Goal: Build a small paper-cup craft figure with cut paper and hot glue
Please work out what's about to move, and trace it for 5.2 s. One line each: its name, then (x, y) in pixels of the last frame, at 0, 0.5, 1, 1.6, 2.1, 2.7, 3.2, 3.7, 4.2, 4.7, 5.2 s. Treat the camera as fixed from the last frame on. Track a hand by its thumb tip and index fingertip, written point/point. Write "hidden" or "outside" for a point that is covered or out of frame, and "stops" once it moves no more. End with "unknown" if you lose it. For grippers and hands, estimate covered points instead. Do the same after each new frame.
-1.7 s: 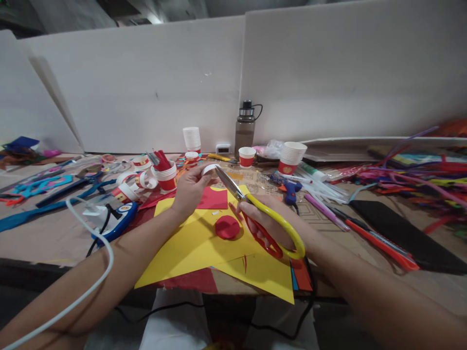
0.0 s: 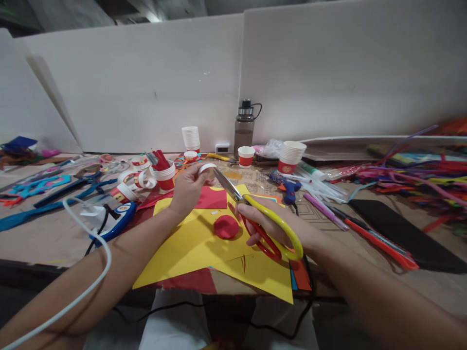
yellow and red scissors: (244, 202) (244, 204) (244, 204) (244, 204) (244, 205) (249, 190) (246, 193) stops
white paper cup base: (207, 170) (209, 172) (210, 173) (211, 173) (212, 174) (206, 175) (205, 178) (205, 178) stops
left hand: (211, 170)/(214, 164) (211, 174)/(216, 165) (212, 176)/(217, 166) (212, 177)/(217, 167) (212, 177)/(218, 170) (212, 171)/(215, 169) (210, 170)/(209, 174) (211, 171)/(209, 175) (210, 171)/(208, 175) (213, 173)/(213, 179) (214, 174)/(214, 178)
right hand: (234, 205)/(245, 219) (235, 206)/(244, 220) (235, 205)/(243, 219) (234, 207)/(246, 219) (238, 207)/(245, 219) (243, 202)/(243, 200) (249, 203)/(242, 189) (249, 203)/(243, 190) (251, 204)/(243, 192) (254, 204)/(244, 192) (255, 204)/(245, 191)

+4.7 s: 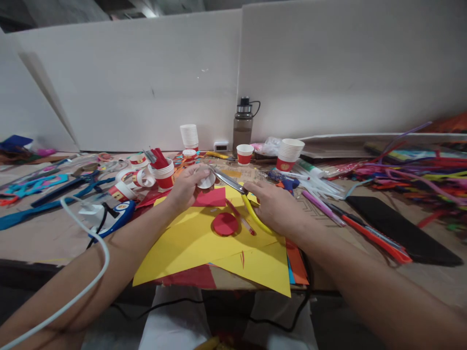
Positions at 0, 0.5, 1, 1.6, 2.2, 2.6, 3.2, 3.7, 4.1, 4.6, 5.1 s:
white paper cup base: (206, 178) (205, 178) (205, 178) (202, 177) (198, 175) (197, 177) (198, 179) (199, 178) (216, 183) (211, 184) (210, 179)
left hand: (212, 170)/(211, 177) (213, 171)/(213, 175) (213, 171)/(213, 176) (209, 172)/(209, 175) (203, 174)/(204, 178) (203, 173)/(203, 178) (203, 176)/(203, 179) (203, 175)/(207, 176) (222, 181)/(221, 179) (217, 182)/(213, 177) (205, 169)/(218, 169)
right hand: (252, 201)/(243, 189) (254, 201)/(243, 189) (251, 200)/(243, 189) (250, 200)/(243, 187) (243, 204)/(236, 197) (248, 199)/(239, 188) (251, 199)/(239, 188) (249, 198)/(237, 186) (249, 199)/(245, 190) (252, 206)/(252, 195) (224, 229)/(224, 211)

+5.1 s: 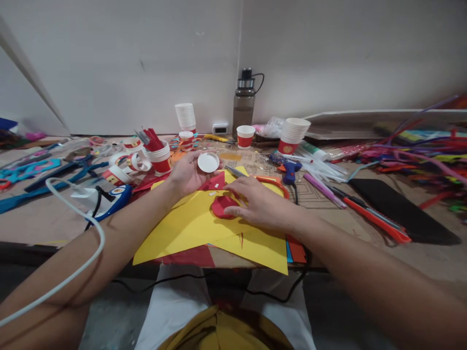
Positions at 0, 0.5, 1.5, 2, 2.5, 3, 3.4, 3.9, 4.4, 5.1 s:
white paper cup base: (209, 161) (214, 156) (224, 163) (214, 159) (213, 159) (238, 161) (251, 160) (258, 159) (249, 164) (246, 167)
round red paper cap: (223, 206) (226, 197) (236, 169) (229, 185) (226, 205) (226, 205) (226, 205) (224, 188) (227, 169) (222, 171)
left hand: (203, 151)/(217, 151) (207, 146)/(217, 145) (229, 174)/(232, 152) (206, 143)/(217, 154) (204, 143)/(220, 161) (222, 153)/(231, 171) (220, 220)/(243, 202) (228, 195)/(241, 184) (227, 179)/(233, 156) (219, 155)/(232, 155)
right hand: (223, 211)/(223, 194) (230, 209)/(220, 188) (242, 185)/(241, 147) (232, 195)/(225, 177) (225, 199)/(222, 184) (246, 166)/(241, 163) (254, 156)/(250, 150) (253, 158)/(255, 154) (241, 180)/(243, 153) (238, 183)/(239, 154)

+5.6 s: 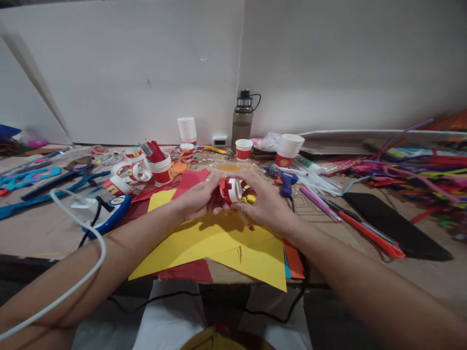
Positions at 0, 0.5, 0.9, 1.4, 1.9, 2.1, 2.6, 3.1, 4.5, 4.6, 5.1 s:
white paper cup base: (235, 190) (240, 184) (236, 187) (236, 187) (236, 188) (236, 188) (240, 185) (242, 197) (237, 187) stops
round red paper cap: (225, 191) (231, 183) (229, 187) (229, 187) (229, 190) (229, 190) (230, 187) (234, 193) (230, 188) stops
left hand: (222, 171)/(235, 192) (231, 187)/(239, 181) (231, 188)/(241, 183) (230, 189)/(239, 181) (229, 190)/(238, 180) (229, 193)/(238, 179) (229, 193)/(237, 178) (235, 196)/(241, 183) (233, 191)/(242, 182) stops
right hand: (233, 203)/(226, 176) (236, 197)/(232, 170) (233, 201)/(230, 172) (235, 201)/(234, 175) (235, 203)/(234, 178) (237, 202)/(235, 177) (234, 196)/(241, 177) (239, 179)/(238, 199) (235, 199)/(235, 177) (234, 199)/(236, 178) (231, 196)/(239, 181)

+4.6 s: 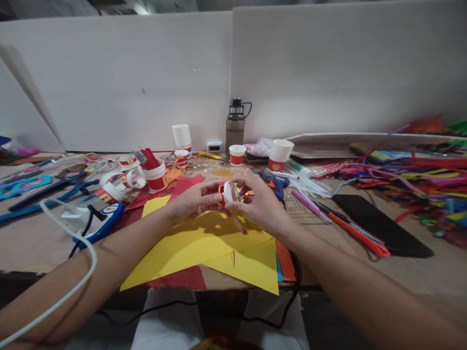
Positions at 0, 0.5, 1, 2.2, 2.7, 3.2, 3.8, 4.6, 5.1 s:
white paper cup base: (230, 193) (229, 193) (230, 193) (217, 230) (217, 230) (216, 230) (211, 229) stops
round red paper cap: (222, 193) (220, 193) (218, 193) (204, 202) hidden hidden hidden hidden hidden
short red and white paper cup: (237, 155) (237, 155) (237, 155) (237, 155) (235, 152) (232, 156) (226, 166) (231, 188) (226, 188)
left hand: (225, 197)/(235, 187) (222, 196)/(236, 187) (222, 189)/(230, 188) (209, 195)/(206, 197) (221, 199)/(219, 195) (212, 247)/(229, 220) (206, 244)/(219, 224) (218, 190)/(210, 198) (221, 185)/(225, 181)
right hand: (226, 204)/(228, 183) (223, 201)/(231, 186) (224, 198)/(233, 189) (237, 179)/(238, 179) (230, 159)/(243, 143) unknown

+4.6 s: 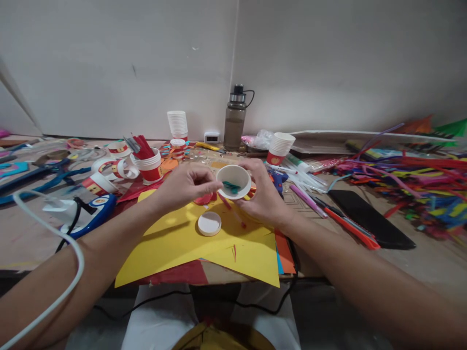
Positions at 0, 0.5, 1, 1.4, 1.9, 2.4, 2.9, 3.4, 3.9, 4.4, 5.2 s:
short red and white paper cup: (234, 182) (230, 182) (230, 183) (231, 183) (220, 172) (222, 175) (226, 178) (231, 181) (232, 181) (232, 184) (222, 170)
small blue paper strip: hidden hidden hidden hidden (231, 188) (231, 232) stops
small blue paper strip: hidden hidden hidden hidden hidden hidden hidden hidden hidden (234, 182) (244, 180)
left hand: (221, 183)/(211, 191) (225, 178)/(227, 174) (228, 189)/(221, 170) (230, 192)/(223, 169) (216, 172)/(214, 164) (217, 178)/(214, 165) (220, 191)/(219, 157) (228, 197)/(224, 164) (230, 196)/(225, 167) (227, 192)/(223, 168) (216, 172)/(215, 164)
right hand: (234, 195)/(236, 167) (229, 199)/(235, 163) (234, 193)/(227, 187) (236, 188)/(232, 190) (236, 191)/(236, 196) (234, 206)/(238, 215) (246, 181)/(240, 176) (233, 193)/(227, 189) (229, 189)/(227, 196) (241, 176)/(236, 177) (245, 172)/(247, 172)

